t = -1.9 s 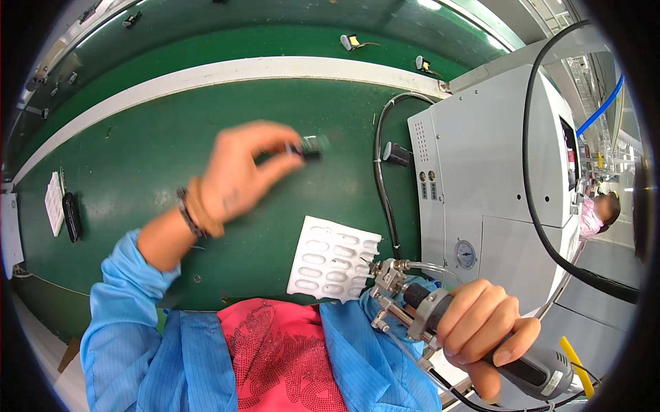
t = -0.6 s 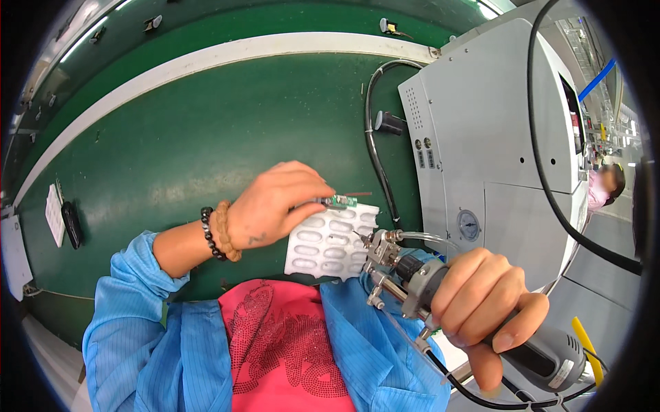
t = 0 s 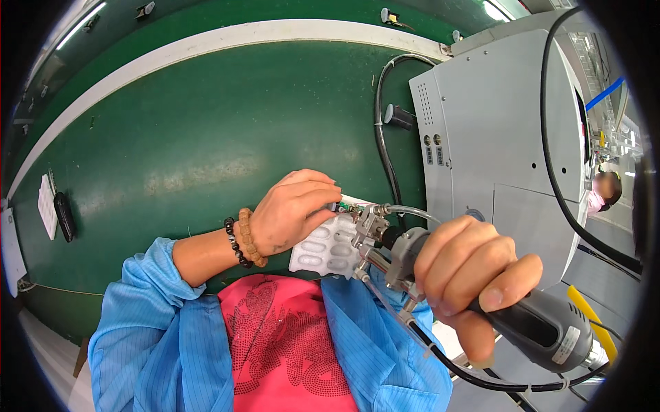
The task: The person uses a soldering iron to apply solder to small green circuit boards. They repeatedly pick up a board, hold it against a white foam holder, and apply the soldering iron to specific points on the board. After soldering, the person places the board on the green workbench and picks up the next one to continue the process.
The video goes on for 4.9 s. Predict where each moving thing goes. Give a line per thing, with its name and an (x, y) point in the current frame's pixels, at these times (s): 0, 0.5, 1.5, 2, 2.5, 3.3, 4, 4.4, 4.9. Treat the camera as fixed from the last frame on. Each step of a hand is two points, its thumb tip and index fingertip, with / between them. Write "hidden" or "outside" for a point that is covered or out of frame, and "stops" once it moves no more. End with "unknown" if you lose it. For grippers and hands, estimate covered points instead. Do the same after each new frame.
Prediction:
gray handheld electric tool with metal feeder tip: (469, 280) (446, 258) (481, 309) (488, 295) (484, 291) (471, 281) (444, 254) (452, 261) (484, 305)
small green circuit board in black housing: (344, 208) (333, 203) (319, 129) (99, 14) stops
small green circuit board in black housing: (390, 16) (390, 16) (390, 16) (343, 9) (369, 80) (350, 209) (333, 204) (336, 204) (322, 159)
left hand: (330, 217)/(339, 197) (330, 218)/(338, 199) (296, 144)/(297, 121) (333, 16)/outside (346, 93)/(351, 76) (328, 217)/(338, 196) (328, 216)/(337, 198) (331, 216)/(340, 198) (313, 172)/(315, 151)
right hand: (466, 373)/(492, 301) (447, 353)/(473, 275) (482, 383)/(503, 335) (487, 377)/(503, 322) (484, 359)/(495, 320) (463, 371)/(488, 308) (439, 348)/(466, 277) (446, 357)/(478, 288) (486, 376)/(509, 330)

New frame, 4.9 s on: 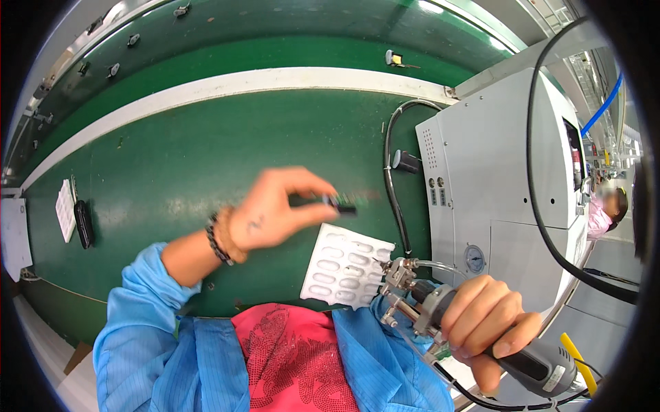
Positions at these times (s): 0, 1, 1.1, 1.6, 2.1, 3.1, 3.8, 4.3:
gray handheld electric tool with metal feeder tip: (476, 330) (484, 318) (483, 319) (467, 335) (452, 310) (444, 296) (440, 290) (452, 306)
small green circuit board in black housing: (338, 203) outside outside hidden hidden hidden hidden hidden
small green circuit board in black housing: (394, 59) (405, 93) (398, 139) (358, 250) (354, 244) (347, 240) stops
left hand: (329, 212)/(332, 193) (383, 101)/(387, 89) (373, 149)/(380, 135) (347, 253)/(358, 238) (344, 251)/(354, 228) (346, 251)/(353, 235) (344, 252)/(349, 233) (347, 250)/(351, 240)
right hand: (479, 395)/(501, 351) (484, 389)/(499, 343) (480, 390)/(497, 345) (471, 404)/(495, 359) (451, 388)/(476, 328) (458, 381)/(476, 315) (458, 368)/(475, 299) (470, 388)/(490, 327)

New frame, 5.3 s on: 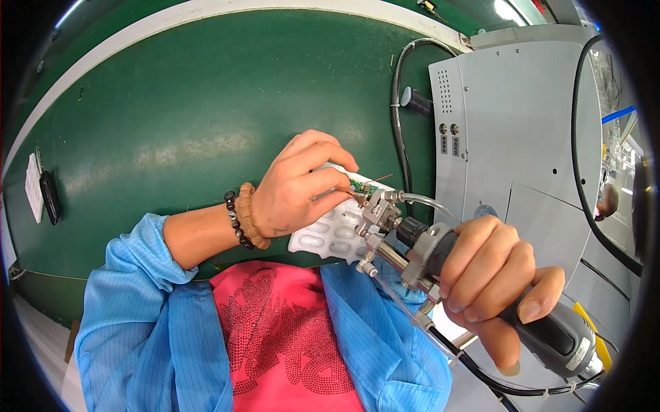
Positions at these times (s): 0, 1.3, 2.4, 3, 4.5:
gray handheld electric tool with metal feeder tip: (483, 280) (485, 265) (473, 265) (488, 292) (505, 297)
white slotted holder tray: (336, 214) (335, 217) (333, 217) (337, 216) (353, 211)
small green circuit board in black housing: (426, 4) (426, 4) (426, 4) (426, 4) (401, 126)
left hand: (342, 193)/(344, 187) (341, 196)/(352, 176) (341, 195)/(351, 176) (340, 195)/(348, 175) (342, 133)/(356, 113)
right hand: (489, 376)/(522, 314) (496, 364)/(530, 290) (473, 360)/(523, 287) (500, 368)/(533, 313) (495, 373)/(522, 324)

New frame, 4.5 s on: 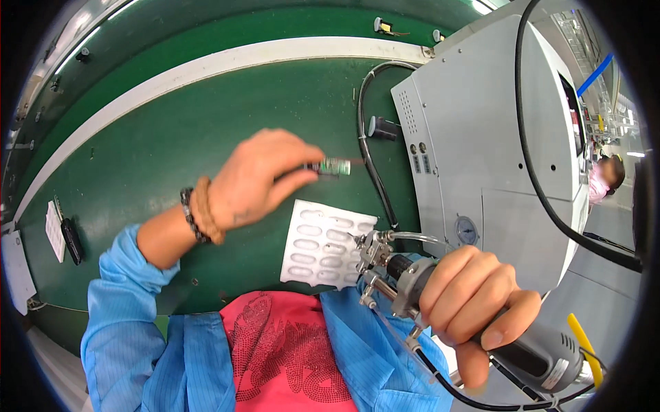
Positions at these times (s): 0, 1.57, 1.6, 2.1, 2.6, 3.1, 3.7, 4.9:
gray handheld electric tool with metal feeder tip: (464, 311) (403, 263) (402, 260) (461, 315) (470, 314) (476, 301) (467, 307) (429, 283)
white slotted holder tray: (327, 245) (314, 250) (314, 250) (321, 251) stops
small green circuit board in black housing: (330, 167) (321, 220) (320, 220) (331, 223) (242, 61) outside hidden hidden
small green circuit board in black housing: (383, 26) (383, 26) (383, 26) (383, 26) (383, 26) (323, 19) (332, 210) (334, 225)
left hand: (308, 177)/(317, 157) (321, 234)/(329, 215) (321, 235)/(329, 215) (322, 233)/(328, 214) (242, 74)/(236, 57) (316, 30)/(322, 16) (311, 217)/(319, 201) (329, 236)/(335, 213)
right hand: (461, 391)/(487, 338) (391, 361)/(428, 283) (388, 359)/(427, 281) (471, 394)/(503, 347) (463, 388)/(492, 334) (466, 382)/(490, 326) (467, 386)/(497, 332) (428, 374)/(456, 308)

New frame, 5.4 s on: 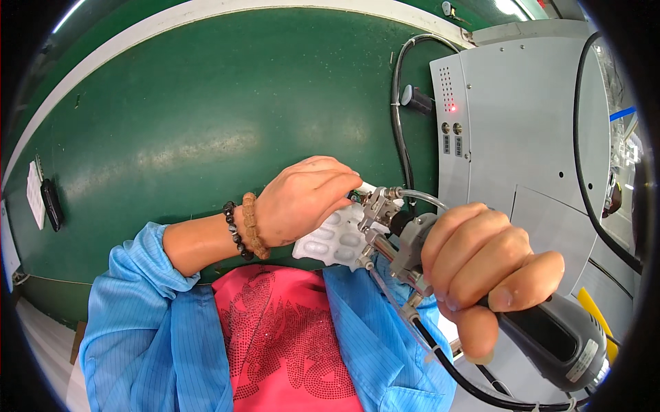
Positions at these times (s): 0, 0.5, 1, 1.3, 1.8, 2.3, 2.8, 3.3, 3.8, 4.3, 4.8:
gray handheld electric tool with metal feeder tip: (480, 274) (499, 311) (495, 313) (499, 322) (504, 305) (488, 309) (486, 323) (457, 309) (448, 301) (460, 316) (459, 315)
white slotted holder tray: (338, 224) (344, 219) (296, 194) (299, 191) (299, 191) (299, 191) (316, 219) (325, 234) stops
small green circuit board in black housing: (358, 196) (356, 190) (289, 153) outside outside stops
small green circuit board in black housing: outside outside outside outside outside (303, 129) (319, 187) (331, 206) (328, 206) (338, 205) (338, 204)
left hand: (347, 206)/(358, 183) (338, 198)/(346, 175) (270, 166)/(270, 144) outside outside (275, 140)/(295, 112) (299, 195)/(305, 171) (318, 219)/(325, 194) (317, 217)/(325, 193) (320, 219)/(324, 208) (322, 220)/(328, 209)
right hand: (461, 371)/(503, 303) (501, 392)/(535, 347) (489, 388)/(523, 339) (484, 388)/(520, 338) (493, 389)/(521, 338) (477, 385)/(511, 337) (469, 399)/(510, 349) (435, 403)/(480, 348) (431, 403)/(478, 344) (448, 407)/(493, 359) (449, 403)/(491, 357)

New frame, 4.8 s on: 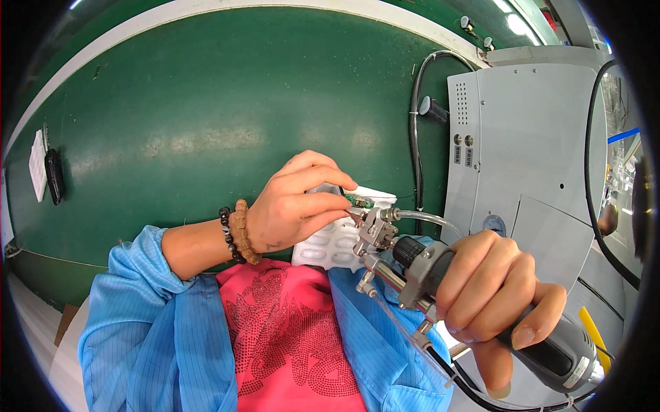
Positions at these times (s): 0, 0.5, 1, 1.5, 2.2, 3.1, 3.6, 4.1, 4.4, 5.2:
gray handheld electric tool with metal feeder tip: (485, 297) (486, 294) (488, 293) (480, 278) (475, 268) (508, 312) (508, 304) (501, 300) (500, 308) (490, 287)
small green circuit board in black housing: (358, 201) (359, 201) (357, 201) (352, 201) (350, 201) (269, 7) outside outside hidden hidden
small green circuit board in black housing: (472, 7) (472, 7) (472, 7) (472, 7) (472, 7) (472, 7) outside (351, 99) (352, 200) (358, 201)
left hand: (340, 216)/(348, 204) (337, 215)/(349, 204) (337, 211)/(348, 188) (333, 212)/(341, 191) (334, 212)/(342, 191) (258, 17)/(249, 12) outside (318, 106)/(332, 74) (333, 210)/(347, 182) (337, 211)/(348, 188)
right hand: (476, 388)/(516, 336) (482, 397)/(522, 338) (482, 394)/(524, 337) (480, 385)/(526, 311) (466, 385)/(511, 305) (492, 382)/(523, 336) (492, 384)/(522, 335) (491, 381)/(521, 329) (486, 385)/(517, 340) (481, 377)/(519, 325)

